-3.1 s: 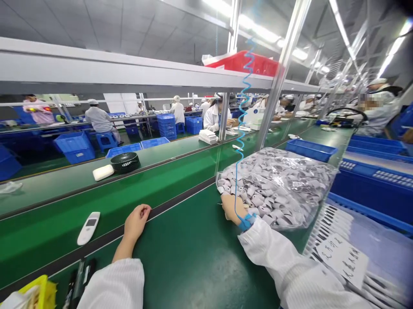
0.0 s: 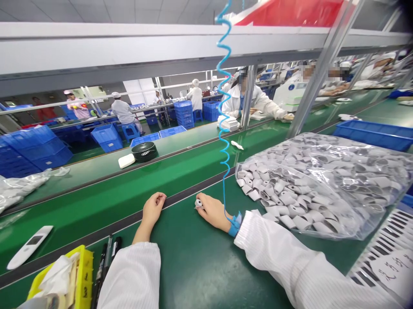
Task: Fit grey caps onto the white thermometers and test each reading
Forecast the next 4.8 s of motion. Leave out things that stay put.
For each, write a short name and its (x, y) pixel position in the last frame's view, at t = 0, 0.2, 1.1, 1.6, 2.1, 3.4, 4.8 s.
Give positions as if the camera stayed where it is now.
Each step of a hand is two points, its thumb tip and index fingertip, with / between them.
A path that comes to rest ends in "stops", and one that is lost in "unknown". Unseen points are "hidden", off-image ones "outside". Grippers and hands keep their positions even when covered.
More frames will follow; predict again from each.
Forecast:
white thermometer: (237, 145) (237, 145) (237, 145) (237, 145) (237, 145) (194, 159) (163, 203)
grey thermometer cap: (199, 203) (198, 204) (198, 205) (198, 205) (198, 206) hidden (198, 167)
right hand: (195, 208)/(196, 204) (195, 208)/(196, 204) (195, 208)/(197, 204) (195, 208)/(197, 204) (195, 209)/(196, 205) (197, 163)/(199, 161) (201, 149)/(192, 160)

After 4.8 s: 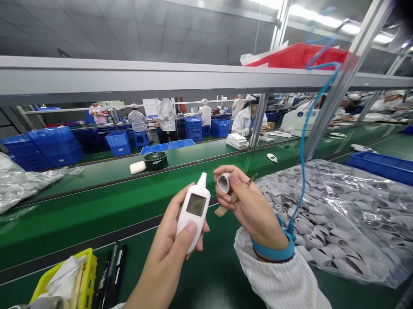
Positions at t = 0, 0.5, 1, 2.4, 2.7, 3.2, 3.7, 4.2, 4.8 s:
white thermometer: (194, 213) hidden (210, 218) hidden hidden hidden hidden (179, 214) (173, 217)
grey thermometer cap: (223, 183) (228, 174) (214, 190) (213, 192) (212, 190) (210, 189) (185, 184) (179, 183) (180, 184)
metal tweezers: (237, 193) (239, 196) hidden hidden hidden hidden hidden (195, 205) (193, 207)
silver coin battery: hidden hidden hidden hidden hidden hidden (186, 209) (179, 210) (174, 210)
left hand: (196, 210)/(191, 188) (198, 215)/(197, 192) (214, 225)/(197, 189) (220, 226)/(208, 229) (217, 224)/(203, 235) (214, 222)/(203, 228) (182, 203)/(194, 203) (175, 201)/(182, 190) (176, 198)/(181, 208)
right hand: (228, 167)/(216, 175) (236, 164)/(221, 167) (212, 187)/(208, 176) (213, 187)/(205, 182) (211, 186)/(203, 181) (209, 184)/(202, 179) (214, 184)/(202, 191) (195, 203)/(195, 214) (187, 207)/(185, 210)

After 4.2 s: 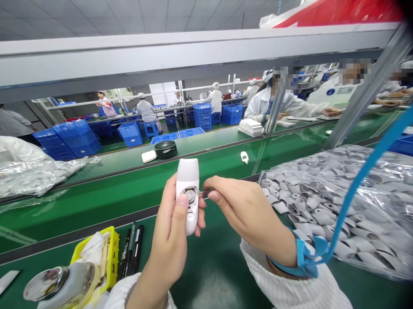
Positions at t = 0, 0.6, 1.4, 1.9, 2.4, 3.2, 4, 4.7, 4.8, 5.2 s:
white thermometer: (188, 198) (183, 201) (187, 203) (195, 195) (197, 196) (189, 181) (136, 200) stops
white thermometer: (244, 157) (244, 157) (244, 157) (244, 157) (244, 157) (244, 157) (244, 157) (233, 161) (250, 154) hidden
grey thermometer cap: (188, 169) (190, 170) (194, 171) (194, 172) (192, 170) (202, 168) (143, 192) stops
grey thermometer cap: hidden hidden hidden hidden hidden (240, 208) (233, 211) (231, 209) (232, 206) (229, 181)
metal tweezers: (206, 191) (204, 194) (211, 232) (210, 190) (239, 201) (240, 211) (235, 217) (233, 213) (233, 210) (242, 181)
silver coin battery: (190, 196) (185, 195) (198, 199) (193, 197) (192, 197) hidden hidden hidden hidden hidden
left hand: (185, 187)/(192, 176) (186, 184)/(191, 195) (194, 203)/(188, 164) (197, 202)/(183, 165) (192, 201)/(183, 164) (193, 188)/(191, 168) (176, 184)/(171, 180) (192, 169)/(189, 168) (188, 166)/(186, 166) (184, 177)/(189, 167)
right hand: (206, 189)/(207, 200) (198, 193)/(196, 196) (204, 205)/(199, 201) (185, 199)/(195, 184) (219, 192)/(211, 184) (240, 207)/(240, 205) (229, 215)/(231, 210) (233, 210)/(228, 207) (235, 208)/(228, 206) (232, 175)/(219, 176)

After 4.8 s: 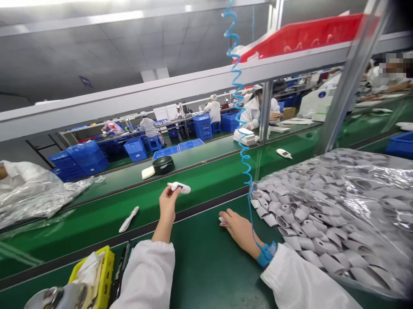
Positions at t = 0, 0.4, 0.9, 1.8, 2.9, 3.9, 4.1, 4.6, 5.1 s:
white thermometer: (180, 187) hidden (123, 247) (149, 237) (156, 233) hidden hidden (108, 238) (131, 236)
grey thermometer cap: (223, 221) (204, 199) (185, 196) (179, 204) (188, 202) (153, 191) (152, 192) (164, 194) (176, 198)
metal tweezers: (224, 225) (218, 198) (213, 202) hidden hidden hidden hidden hidden hidden
silver coin battery: hidden hidden hidden hidden hidden (160, 210) (160, 211) (163, 212) (178, 208)
left hand: (177, 183)/(177, 182) (150, 202)/(163, 190) (190, 229)/(178, 192) (195, 228)/(182, 190) (202, 230)/(190, 239) (157, 203)/(170, 208) (157, 205)/(169, 205) (164, 202)/(170, 212) (175, 226)/(183, 193)
right hand: (225, 223)/(219, 220) (207, 192)/(201, 193) (194, 184)/(195, 181) (185, 197)/(180, 192) (186, 195)/(182, 194) (178, 202)/(183, 217) (175, 205)/(183, 219) (169, 210)/(182, 224) (177, 208)/(178, 212)

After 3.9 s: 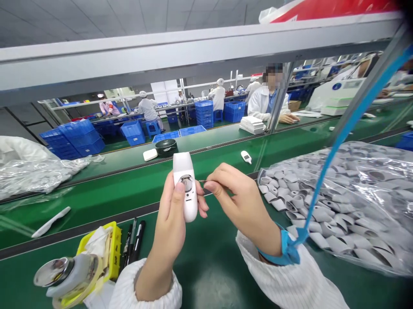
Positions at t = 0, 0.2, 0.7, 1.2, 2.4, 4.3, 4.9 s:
white thermometer: hidden hidden hidden hidden hidden (158, 189) (134, 198)
white thermometer: (246, 157) (246, 157) (246, 157) (246, 157) (246, 157) (246, 157) (221, 165)
grey thermometer cap: hidden hidden hidden hidden hidden (161, 182) (139, 189)
silver coin battery: (186, 185) (187, 186) (187, 188) (208, 183) (196, 193) hidden hidden
left hand: (183, 177)/(195, 184) (183, 179)/(196, 180) (188, 177)/(193, 188) (201, 202)/(205, 170) (197, 201)/(188, 162) (160, 191)/(153, 187) (186, 176)/(181, 174)
right hand: (206, 178)/(209, 194) (201, 181)/(206, 196) (193, 186)/(205, 202) (207, 183)/(208, 187) (191, 198)/(195, 183) unknown

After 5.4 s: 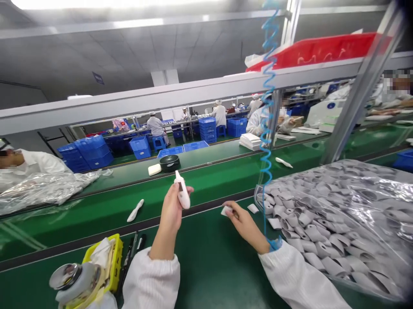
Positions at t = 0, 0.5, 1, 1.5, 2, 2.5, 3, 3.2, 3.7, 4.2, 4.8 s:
white thermometer: (183, 191) (192, 206) (208, 218) (208, 218) (215, 217) (211, 216) (211, 216) (211, 216) (193, 206) (195, 202) (201, 217)
grey thermometer cap: (226, 210) (219, 188) (214, 194) (215, 197) (220, 191) (216, 194) (216, 193) (215, 193) (193, 182) (196, 185) (208, 193)
metal tweezers: hidden (235, 200) hidden hidden hidden hidden hidden hidden (207, 207) (202, 206) (201, 213)
silver coin battery: hidden hidden hidden hidden hidden hidden hidden hidden (192, 200) (195, 204) (200, 211)
left hand: (178, 179)/(186, 181) (194, 204)/(201, 192) (218, 222)/(204, 188) (218, 221)/(199, 185) (209, 214)/(202, 185) (221, 220)/(211, 225) (218, 219)/(210, 226) (218, 219)/(209, 219) (189, 195)/(198, 198) (192, 199)/(196, 188) (198, 205)/(211, 203)
right hand: (226, 208)/(222, 206) (221, 180)/(214, 178) (213, 190)/(209, 182) (213, 193)/(208, 184) (220, 187)/(213, 182) (215, 191)/(206, 185) (214, 191)/(207, 185) (212, 189)/(206, 184) (207, 196)/(209, 209) (201, 201)/(210, 216) (203, 208)/(194, 213)

